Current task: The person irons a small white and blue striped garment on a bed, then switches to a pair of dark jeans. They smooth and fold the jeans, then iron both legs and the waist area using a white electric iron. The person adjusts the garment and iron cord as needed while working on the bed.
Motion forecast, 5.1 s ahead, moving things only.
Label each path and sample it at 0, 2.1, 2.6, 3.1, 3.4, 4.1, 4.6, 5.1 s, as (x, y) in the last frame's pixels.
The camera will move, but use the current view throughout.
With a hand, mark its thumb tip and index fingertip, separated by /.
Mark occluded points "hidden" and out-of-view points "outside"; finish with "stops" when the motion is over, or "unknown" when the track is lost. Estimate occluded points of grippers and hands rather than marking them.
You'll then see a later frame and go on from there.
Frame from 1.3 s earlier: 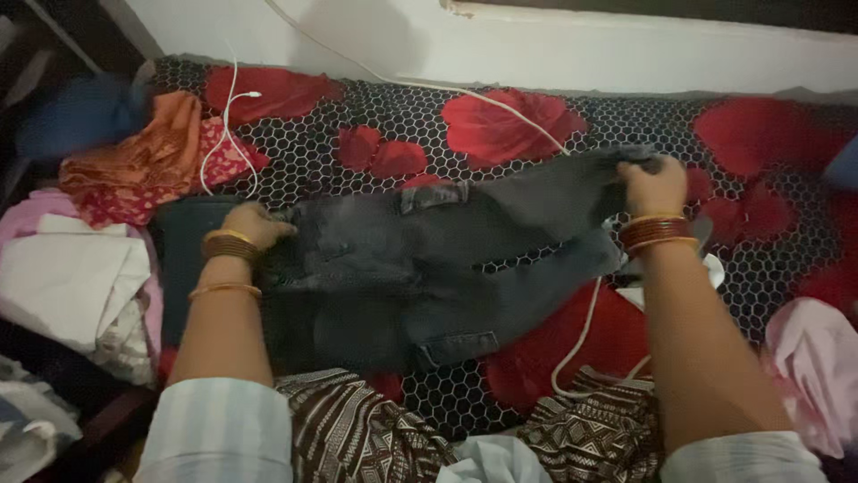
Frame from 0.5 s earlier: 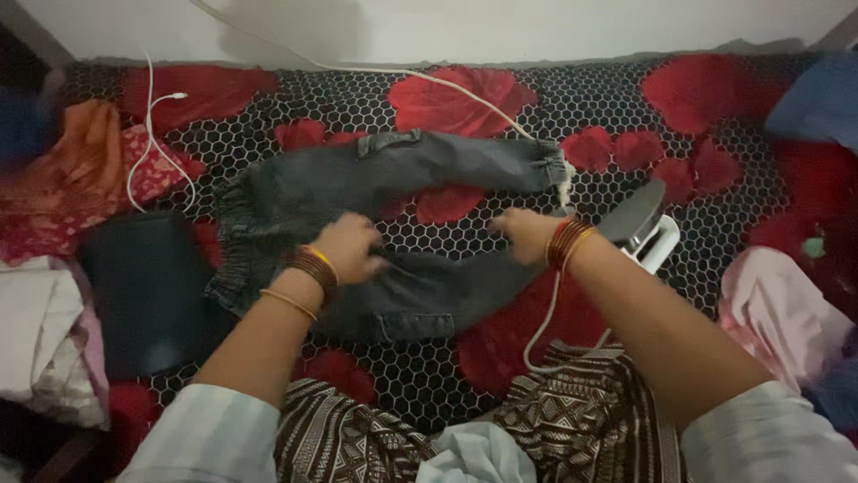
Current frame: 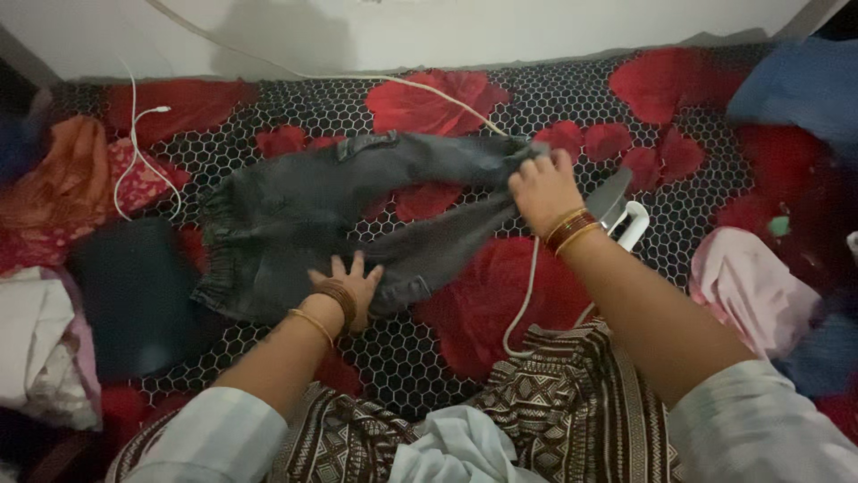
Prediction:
dark grey cargo jeans: (362, 228) (407, 211) (403, 217) (397, 223) (383, 218) (396, 217) (379, 236) (360, 246)
white iron power cord: (520, 309) (520, 309) (622, 200) stops
left hand: (363, 330)/(383, 266) (525, 219)/(516, 211) (535, 227)/(525, 215) (572, 269)/(558, 231) (458, 247)/(455, 230) (285, 260)/(229, 258) (230, 272)/(206, 275) (319, 264)/(316, 228)
right hand: (521, 192)/(520, 188) (649, 191)/(664, 195) (618, 212)/(615, 217) (569, 222)/(584, 228) (552, 229)/(570, 211) (587, 206)/(623, 191) (584, 223)/(596, 206) (512, 232)/(511, 203)

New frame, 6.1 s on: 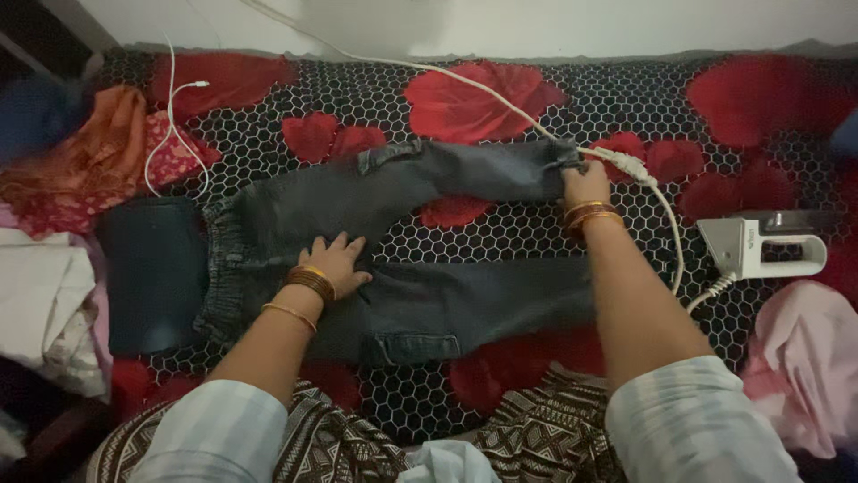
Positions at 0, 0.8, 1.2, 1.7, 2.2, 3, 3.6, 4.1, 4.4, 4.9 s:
dark grey cargo jeans: (389, 255) (406, 259) (405, 253) (412, 235) (413, 253) (396, 218) (404, 216) (424, 282) (431, 294) (427, 262)
left hand: (368, 279)/(362, 239) (347, 306)/(328, 258) (302, 344)/(302, 283) (290, 279)/(292, 275) (224, 241)/(223, 227) (235, 220)/(209, 234) (238, 191)/(218, 207) (259, 217)/(248, 220) (271, 251)/(254, 247) (266, 218)/(252, 217)
right hand: (567, 169)/(584, 160) (524, 341)/(518, 282) (550, 290)/(540, 276) (606, 273)/(590, 252) (613, 215)/(614, 212) (570, 179)/(639, 178) (605, 194)/(628, 182) (667, 246)/(681, 243) (634, 279)/(687, 256) (681, 229)/(702, 224)

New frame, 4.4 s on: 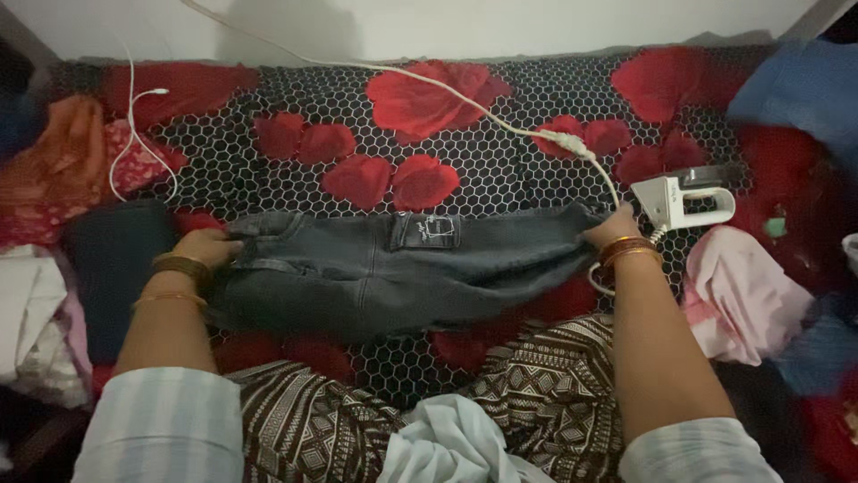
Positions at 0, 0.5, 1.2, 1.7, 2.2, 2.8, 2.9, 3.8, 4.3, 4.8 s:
dark grey cargo jeans: (402, 271) (396, 237) (364, 197) (371, 221) (345, 234) (363, 231) (366, 228) (409, 236) (419, 237) (422, 239)
left hand: (243, 245)/(225, 244) (239, 206)/(223, 209) (242, 227)/(204, 237) (230, 267)/(212, 268) (265, 216)/(253, 202) (332, 215)/(323, 198) (329, 213)/(328, 200) (421, 255)/(414, 235) (437, 267)/(427, 248) (443, 234)/(443, 222)
right hand: (579, 239)/(619, 215) (609, 187)/(626, 182) (554, 238)/(585, 229) (606, 206)/(623, 196) (483, 167)/(511, 153) (507, 130)/(517, 120) (521, 124)/(531, 115) (579, 246)/(604, 237) (604, 239)/(619, 234) (579, 193)/(597, 182)

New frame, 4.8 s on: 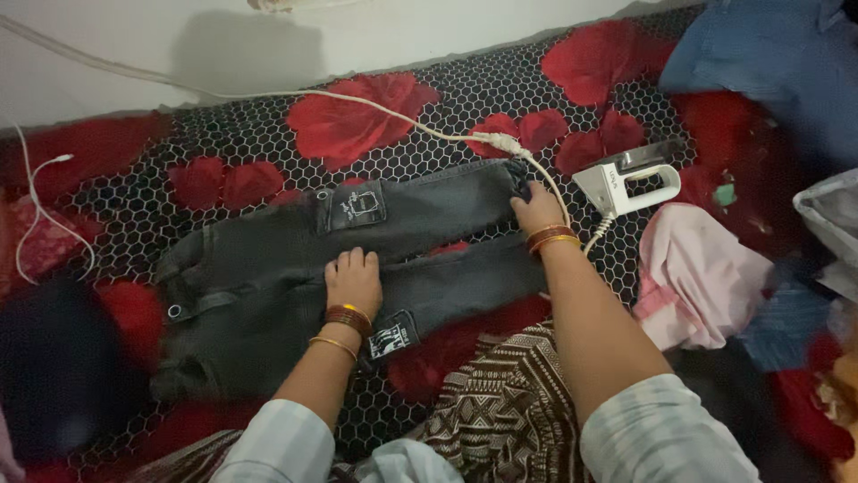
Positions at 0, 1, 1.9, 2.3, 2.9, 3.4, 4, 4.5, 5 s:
white electric iron: (627, 181) (627, 181) (627, 181) (627, 181) (627, 181) (617, 172) (553, 137) (424, 218) (415, 192)
left hand: (371, 271)/(371, 257) (374, 273)/(374, 259) (400, 205)/(382, 195) (396, 201)/(385, 189) (473, 211)/(469, 175) (510, 203)/(504, 175) (363, 212)/(357, 186) (359, 221)/(344, 196) (362, 220)/(341, 192)
right hand: (514, 200)/(532, 184) (508, 190)/(515, 176) (531, 181)/(543, 184) (531, 170)/(545, 162) (620, 147)/(621, 142) (630, 184)/(635, 193) (557, 131)/(555, 122) (419, 203)/(432, 196) (403, 174)/(419, 170)

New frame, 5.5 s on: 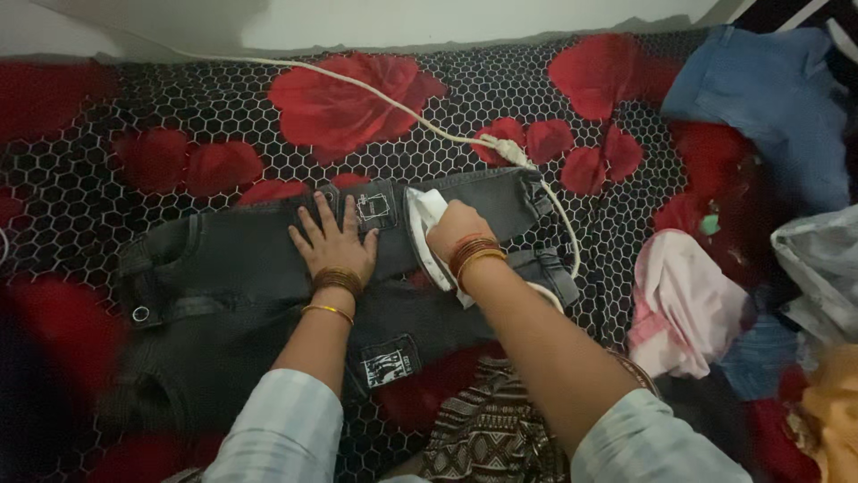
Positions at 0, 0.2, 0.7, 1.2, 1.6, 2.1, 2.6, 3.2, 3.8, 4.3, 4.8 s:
white electric iron: (436, 239) (431, 215) (432, 209) (489, 192) (488, 189) (517, 232) (393, 235) (385, 261) (340, 269) (261, 274) (218, 269)
left hand: (373, 230)/(348, 193) (374, 231)/(347, 194) (374, 231)/(348, 194) (376, 233)/(349, 196) (375, 232)/(349, 197) (359, 251)/(351, 203) (289, 226)/(271, 196) (283, 220)/(276, 202) (151, 288)/(131, 270) (130, 259)/(119, 282) (160, 279)/(131, 278)
right hand: (440, 227)/(451, 218) (428, 202)/(443, 199) (426, 195)/(444, 193) (494, 183)/(504, 174) (492, 179)/(503, 170) (520, 211)/(526, 200) (397, 232)/(402, 217) (398, 261)/(379, 249) (340, 266)/(343, 251) (255, 263)/(261, 250) (221, 259)/(230, 244)

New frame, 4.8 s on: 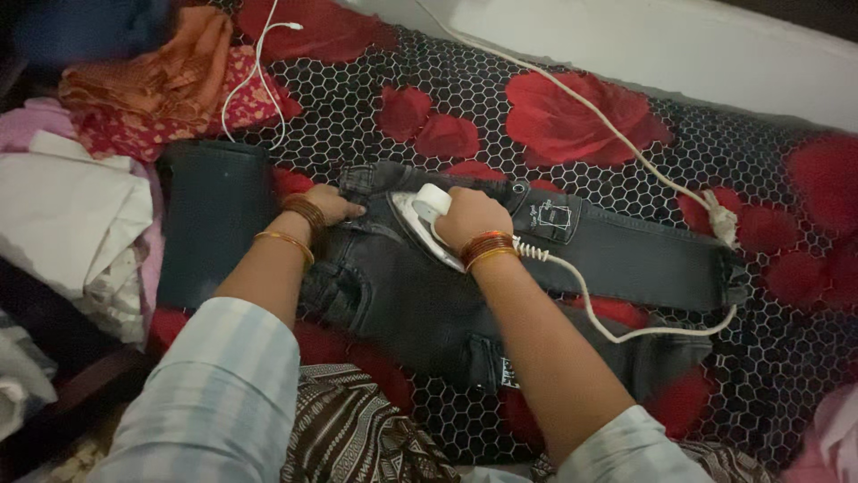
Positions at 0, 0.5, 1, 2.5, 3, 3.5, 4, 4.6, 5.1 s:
dark grey cargo jeans: (489, 282) (491, 283) (503, 281) (505, 289) (503, 285) (499, 285) (495, 282) (495, 291) (506, 291)
white electric iron: (436, 225) (442, 252) (453, 231) (439, 203) (426, 217) (455, 246) (413, 256) (435, 277) (576, 278)
left hand: (363, 214)/(337, 203) (360, 204)/(327, 195) (352, 207)/(359, 202) (361, 190)/(351, 189) (354, 179)/(345, 186) (343, 184)/(350, 178) (345, 165)/(346, 184) (361, 192)/(335, 178) (463, 233)/(459, 188)
right hand: (446, 218)/(451, 208) (453, 241)/(453, 234) (461, 225)/(464, 214) (437, 193)/(454, 188) (434, 213)/(437, 202) (460, 238)/(456, 226) (414, 251)/(418, 240) (429, 279)/(439, 270) (573, 269)/(578, 262)

